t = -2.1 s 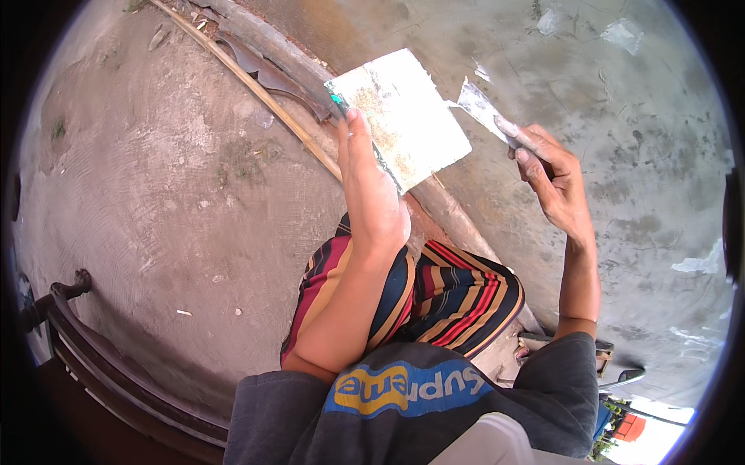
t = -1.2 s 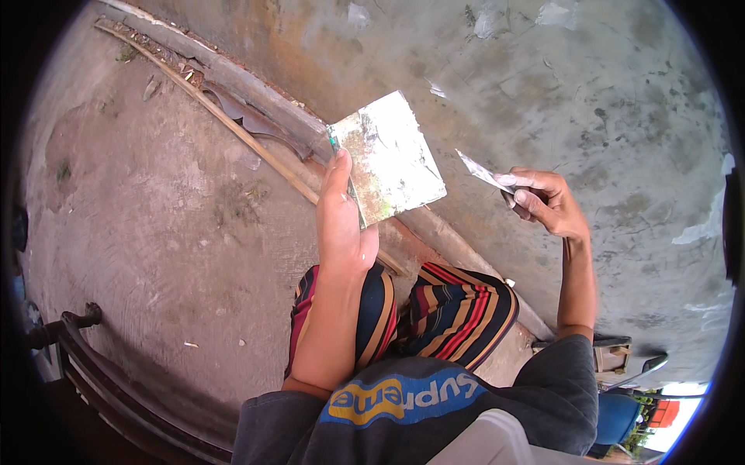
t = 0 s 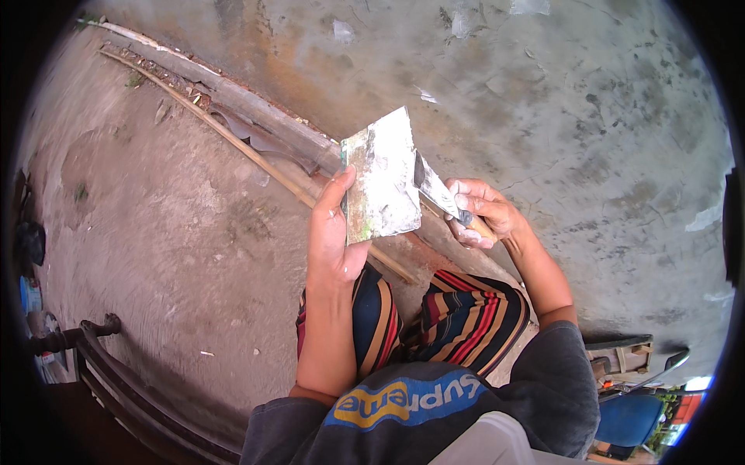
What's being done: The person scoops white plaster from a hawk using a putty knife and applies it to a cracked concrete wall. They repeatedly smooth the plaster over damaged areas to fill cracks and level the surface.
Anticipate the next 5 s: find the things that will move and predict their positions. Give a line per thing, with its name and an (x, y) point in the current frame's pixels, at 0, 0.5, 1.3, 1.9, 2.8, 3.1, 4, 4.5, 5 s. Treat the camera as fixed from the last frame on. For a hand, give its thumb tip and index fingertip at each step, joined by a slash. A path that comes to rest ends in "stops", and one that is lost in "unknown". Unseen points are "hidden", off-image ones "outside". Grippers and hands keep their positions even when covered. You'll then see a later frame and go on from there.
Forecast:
plaster-covered rectangular hawk: (381, 176) (342, 172) (329, 178) (327, 177) (312, 180) (306, 182) (332, 179) (357, 179) (372, 179)
putty knife with wooden handle: (455, 207) (415, 156) (452, 142) (432, 139) (424, 138) (412, 146) (530, 214) (549, 184) (552, 180)
left hand: (342, 170)/(361, 156) (302, 178)/(318, 159) (285, 182)/(306, 163) (280, 180)/(303, 161) (273, 188)/(287, 167) (269, 188)/(284, 168) (307, 178)/(318, 167) (329, 177)/(338, 164) (342, 174)/(352, 162)
right hand: (459, 199)/(445, 210) (416, 162)/(410, 143) (461, 152)/(461, 133) (436, 147)/(432, 127) (423, 148)/(421, 137) (411, 155)/(410, 143) (531, 216)/(532, 213) (553, 189)/(559, 191) (555, 183)/(562, 187)

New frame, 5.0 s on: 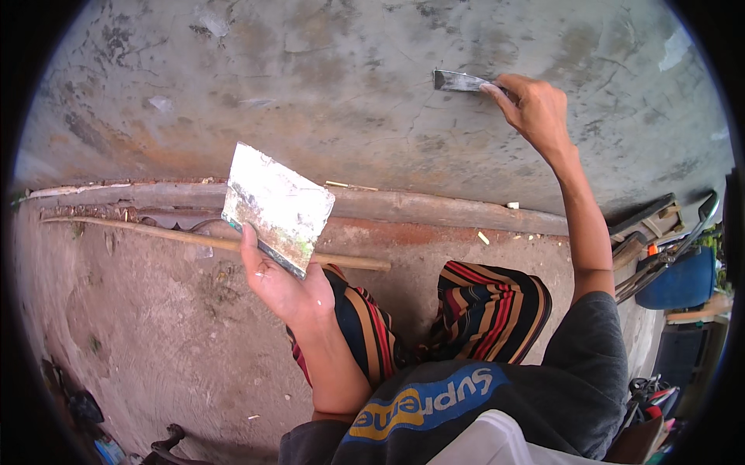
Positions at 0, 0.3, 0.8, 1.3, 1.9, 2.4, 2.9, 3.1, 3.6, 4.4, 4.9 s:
plaster-covered rectangular hawk: (276, 209) (277, 208) (280, 206) (276, 209) (272, 214) (283, 204) (334, 199) stops
putty knife with wooden handle: (483, 86) (490, 78) (484, 79) (489, 87) (482, 88) (519, 46) (466, 150) (450, 167) (415, 208) (494, 110) (486, 84)
right hand: (487, 88)/(500, 87) (497, 82)/(512, 82) (487, 83)/(501, 81) (496, 92)/(513, 94) (486, 89)/(501, 88) (522, 59)/(535, 66) (488, 162)/(463, 135) (485, 179)/(453, 157) (463, 222)/(407, 210) (508, 118)/(495, 114) (499, 85)/(494, 87)

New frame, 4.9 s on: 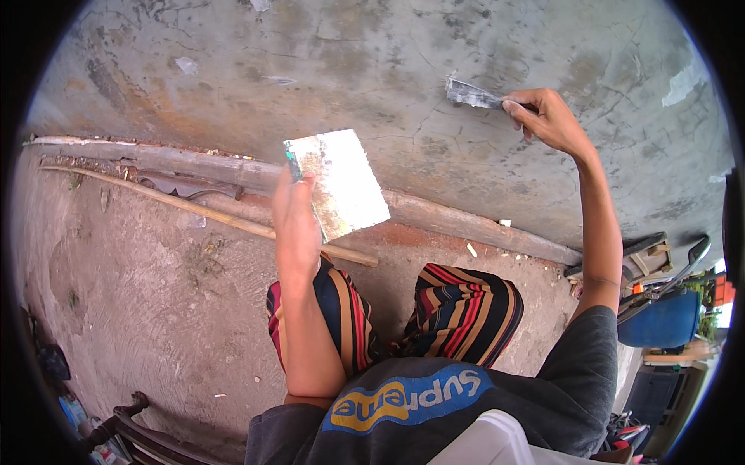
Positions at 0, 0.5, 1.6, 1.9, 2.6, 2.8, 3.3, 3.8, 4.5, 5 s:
plaster-covered rectangular hawk: (336, 185) (339, 186) (344, 185) (342, 186) (340, 187) (343, 188) (348, 186) (349, 189) (350, 193) (357, 191)
putty knife with wooden handle: (495, 102) (504, 89) (497, 103) (489, 112) (508, 113) (502, 105) (506, 101) (507, 97) (500, 95) (503, 88)
left hand: (305, 174)/(318, 159) (308, 174)/(321, 159) (311, 174)/(323, 156) (312, 173)/(323, 157) (311, 175)/(323, 158) (311, 175)/(324, 159) (320, 173)/(331, 157) unknown
right hand: (506, 104)/(501, 106) (516, 93)/(517, 91) (506, 112)/(511, 111) (501, 119)/(503, 119) (525, 132)/(516, 111) (529, 129)/(498, 102) (526, 120)/(498, 99) (531, 120)/(500, 96) (515, 109)/(497, 86) (513, 104)/(501, 80)

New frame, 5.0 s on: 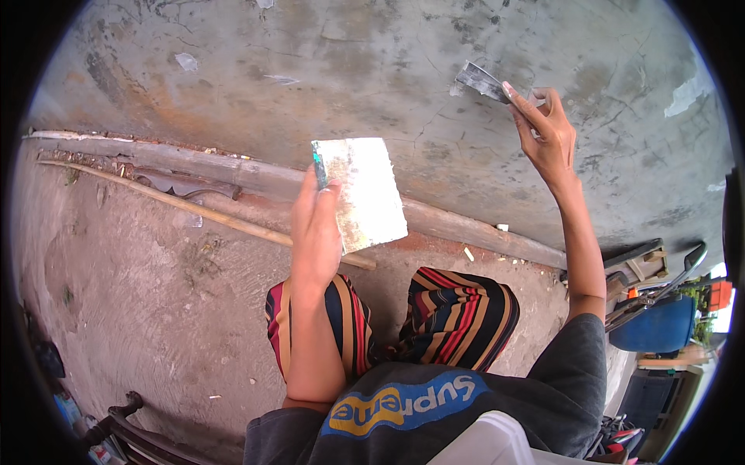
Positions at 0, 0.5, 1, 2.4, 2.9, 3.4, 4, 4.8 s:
putty knife with wooden handle: (506, 94) (503, 94) (493, 106) (490, 162) (464, 133) (464, 125) (463, 134) (510, 104)
left hand: (329, 178)/(341, 162) (326, 178)/(337, 160) (322, 179)/(331, 163) (316, 181)/(322, 161) (317, 191)/(309, 168) (314, 190)/(306, 168) (312, 196)/(301, 173) (322, 192)/(312, 172)
right hand: (515, 110)/(505, 87) (515, 110)/(508, 86) (504, 123)/(498, 96) (482, 170)/(493, 145) (461, 132)/(480, 118) (462, 117)/(487, 110) (448, 134)/(475, 115) (533, 119)/(502, 99)

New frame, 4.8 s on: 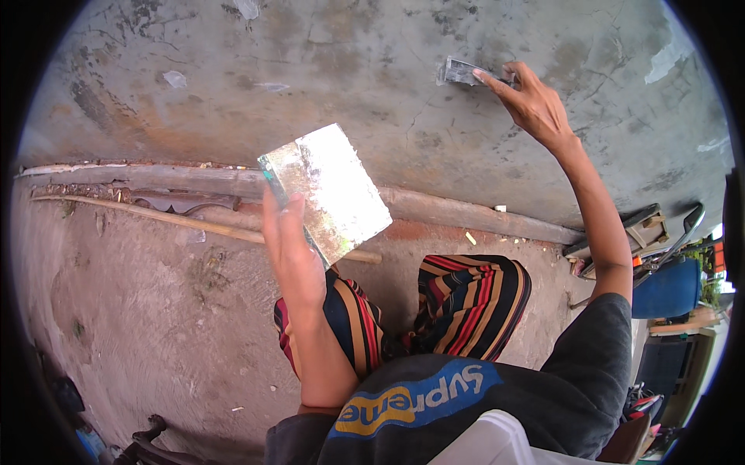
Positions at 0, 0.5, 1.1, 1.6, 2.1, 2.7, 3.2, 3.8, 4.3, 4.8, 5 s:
plaster-covered rectangular hawk: (325, 194) (322, 198) (323, 195) (324, 196) (320, 196) (324, 198) (330, 192) (332, 193) (348, 191) (296, 158) (258, 166)
putty knife with wooden handle: (487, 77) (491, 85) (491, 77) (499, 77) (504, 91) (529, 51) (503, 60) (505, 73) (480, 86) (475, 170) (424, 198)
left hand: (290, 196)/(282, 175) (291, 196)/(297, 169) (294, 193)/(288, 165) (294, 195)/(291, 165) (292, 194)/(292, 163) (292, 193)/(294, 165) (303, 189)/(297, 163) (300, 189)/(302, 163) (315, 188)/(315, 164) (263, 177)/(267, 148) (230, 194)/(236, 164)
right hand: (513, 90)/(476, 72) (513, 104)/(481, 80) (506, 95)/(480, 73) (511, 93)/(490, 72) (517, 111)/(492, 83) (533, 73)/(513, 45) (535, 82)/(499, 57) (529, 91)/(499, 69) (498, 95)/(480, 83) (478, 166)/(456, 151) (421, 197)/(403, 189)

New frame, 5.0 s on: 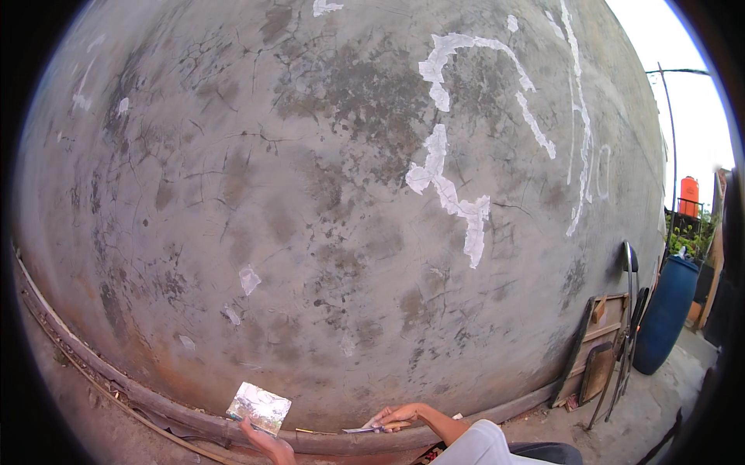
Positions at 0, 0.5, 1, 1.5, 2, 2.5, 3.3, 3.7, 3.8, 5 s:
plaster-covered rectangular hawk: (258, 408) (260, 407) (259, 409) (248, 410) (276, 402) (369, 394) (367, 401) (365, 401) (363, 401) (345, 400)
putty knife with wooden handle: (378, 428) (387, 425) (385, 426) (372, 431) (375, 418) (402, 403) (406, 409) (408, 408) (406, 409) (448, 362)
left hand: (241, 418)/(244, 406) (240, 418)/(243, 406) (233, 420)/(237, 407) (229, 415)/(234, 405) (255, 396)/(260, 390) (347, 383)/(366, 383) (338, 394)/(363, 387) (336, 392)/(362, 388) unknown
right hand: (374, 426)/(363, 427) (380, 431)/(374, 432) (380, 432)/(376, 430) (374, 437)/(368, 429) (377, 421)/(379, 421) (407, 407)/(400, 400) (411, 413)/(401, 408) (414, 412)/(403, 408) (413, 412)/(403, 408) (449, 370)/(451, 359)

